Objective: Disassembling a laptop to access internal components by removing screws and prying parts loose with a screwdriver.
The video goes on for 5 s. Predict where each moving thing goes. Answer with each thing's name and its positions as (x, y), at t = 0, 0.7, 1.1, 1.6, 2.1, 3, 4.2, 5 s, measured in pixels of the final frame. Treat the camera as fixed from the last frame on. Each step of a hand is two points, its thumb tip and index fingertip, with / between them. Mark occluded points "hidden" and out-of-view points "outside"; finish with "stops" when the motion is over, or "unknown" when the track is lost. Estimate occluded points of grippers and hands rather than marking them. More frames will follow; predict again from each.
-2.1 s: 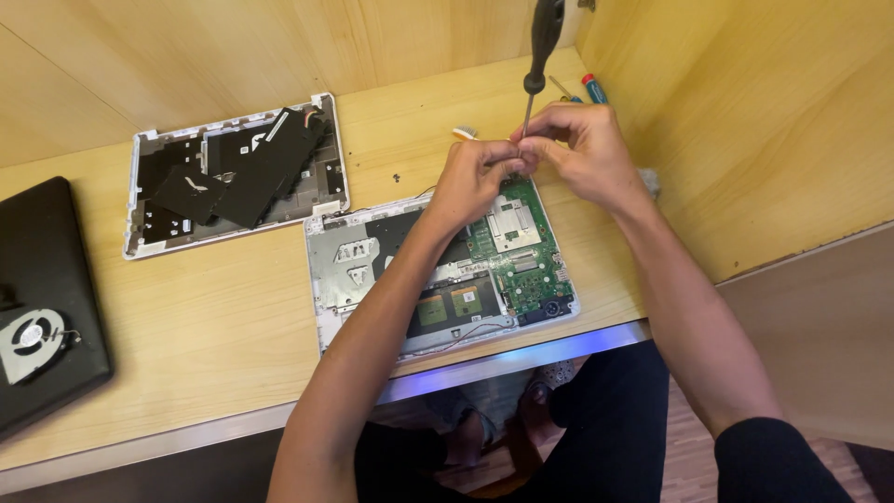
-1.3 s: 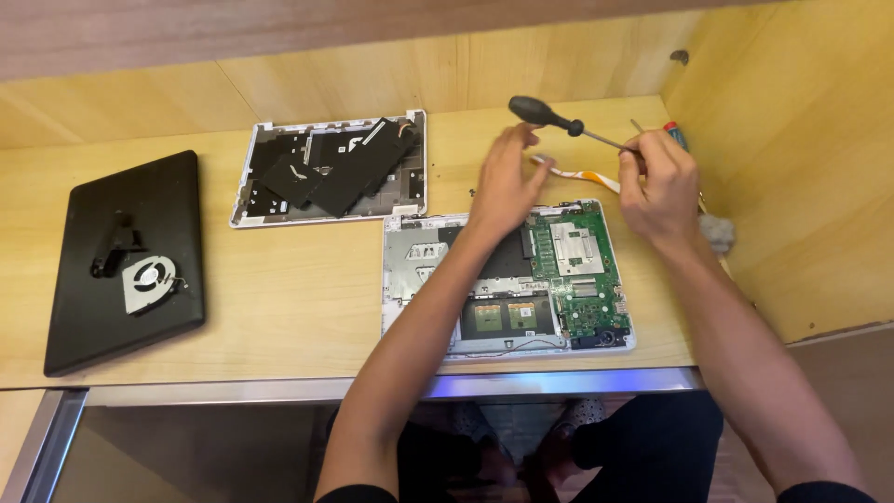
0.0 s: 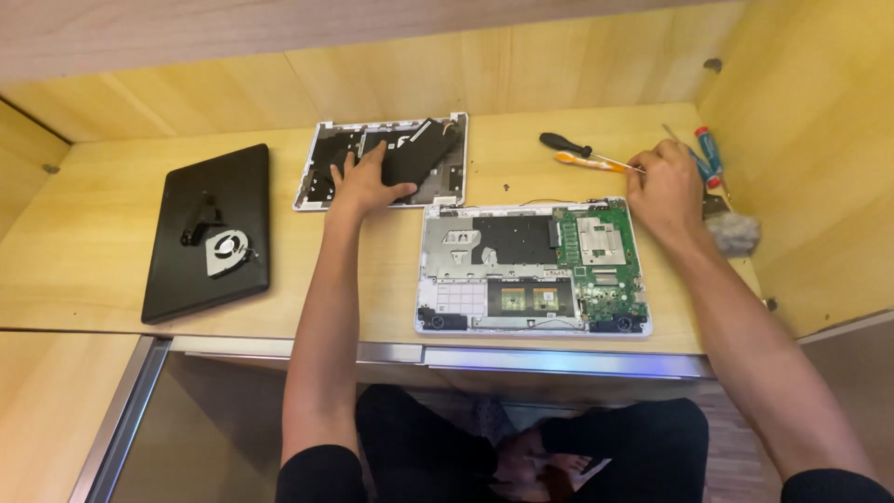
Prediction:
black-handled screwdriver: (587, 152) (586, 156) (585, 160) (586, 160) (585, 160) (585, 159) (600, 133) (589, 146)
black L-shaped laptop battery: (401, 161) (454, 253) (483, 274) (499, 283) stops
left hand: (413, 186)/(382, 142) (426, 296)/(447, 212) (452, 311)/(490, 238) (473, 323)/(506, 252) (476, 324)/(504, 270) (481, 304)/(497, 293) (521, 327)/(531, 307) (577, 319)/(579, 310)

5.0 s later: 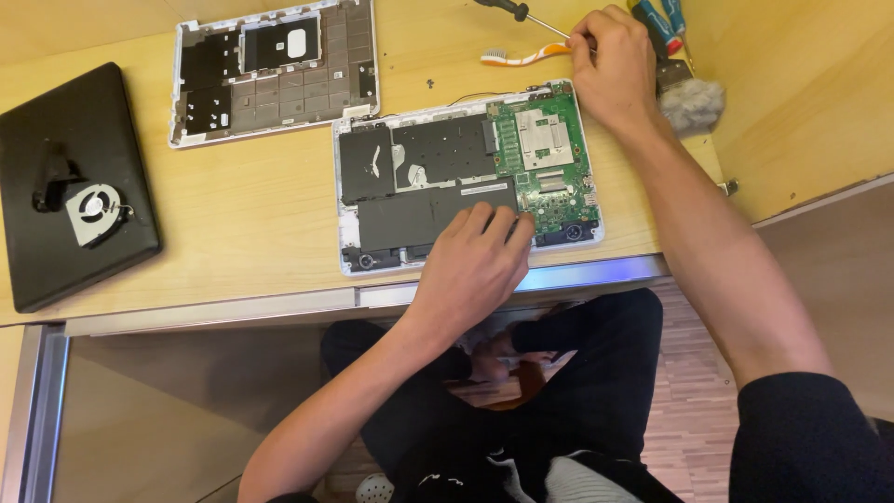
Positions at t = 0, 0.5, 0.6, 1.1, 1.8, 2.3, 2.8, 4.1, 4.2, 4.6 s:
black-handled screwdriver: (522, 13) (521, 20) (520, 19) (521, 20) (519, 20) (519, 22) (526, 7) outside outside outside
left hand: (517, 236)/(518, 226) (506, 228)/(508, 251) (509, 232)/(515, 251) (516, 221)/(525, 218) (485, 230)/(499, 249) (528, 265)/(514, 244) (536, 260)/(525, 230) (497, 180)/(500, 166) (412, 98)/(413, 90) (386, 65)/(377, 64)
right hand: (580, 39)/(576, 44) (576, 39)/(577, 49) (576, 40)/(577, 48) (578, 40)/(576, 48) (576, 40)/(575, 47) (575, 41)/(575, 49) (579, 32)/(576, 41) (575, 19)/(572, 22) (578, 17)/(574, 20) (567, 24)/(567, 24)

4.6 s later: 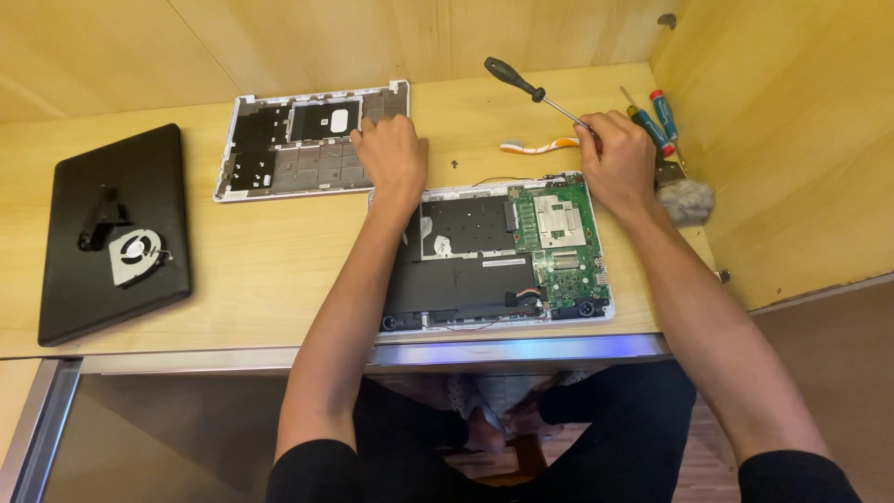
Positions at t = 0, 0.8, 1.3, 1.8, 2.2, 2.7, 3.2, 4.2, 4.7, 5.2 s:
left hand: (414, 145)/(406, 143) (398, 140)/(403, 140) (408, 157)/(410, 161) (411, 157)/(412, 156) (413, 160)/(415, 156) (418, 160)/(416, 158) (402, 194)/(397, 195) (426, 150)/(421, 152) (448, 170)/(454, 163) (445, 155)/(440, 155)

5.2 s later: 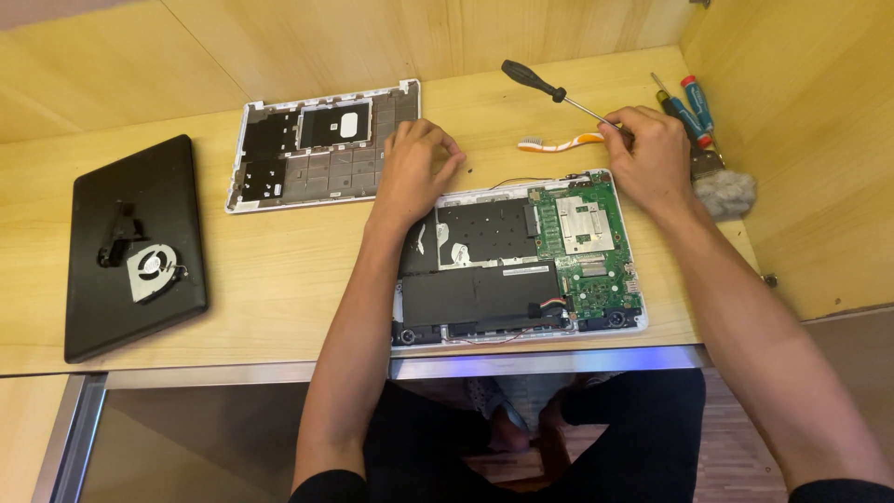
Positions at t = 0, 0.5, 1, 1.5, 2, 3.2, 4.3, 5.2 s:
black-handled screwdriver: (560, 95) (567, 92) (563, 96) (566, 95) (627, 139) (445, 247) (461, 279) (445, 287)
left hand: (460, 160)/(455, 160) (471, 274)/(465, 267) (449, 331)/(441, 334) (447, 337)/(446, 341) (450, 342)/(447, 338) (445, 336)/(447, 330) (466, 331)/(451, 322) (454, 330)/(456, 329)
right hand: (604, 128)/(603, 126) (608, 124)/(608, 122) (604, 127)/(606, 124) (605, 124)/(605, 124) (535, 189)/(525, 205) (433, 307)/(445, 317) (432, 336)/(441, 332) (431, 332)/(430, 336)

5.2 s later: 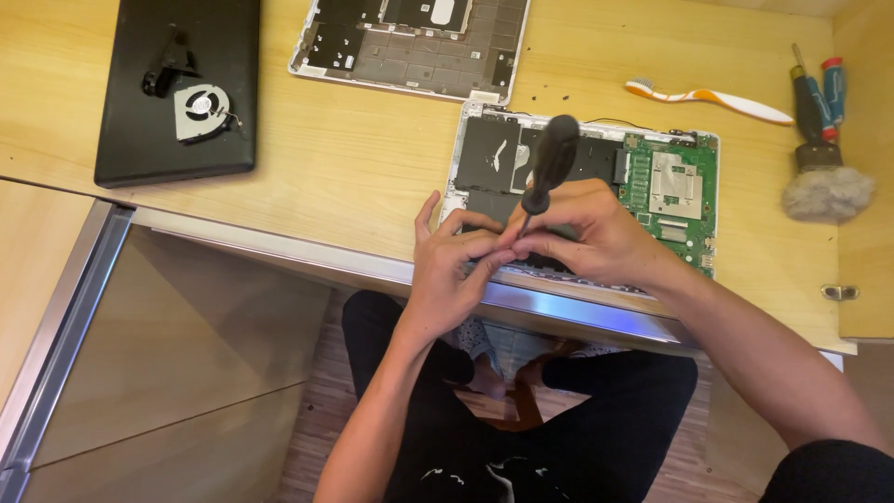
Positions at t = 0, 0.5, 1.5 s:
black-handled screwdriver: (536, 200) (569, 204) outside
left hand: (518, 252)/(521, 251) (520, 254)/(520, 254) (540, 138)/(535, 139)
right hand: (507, 243)/(504, 246) (513, 253)/(503, 254) (736, 30)/(716, 21)

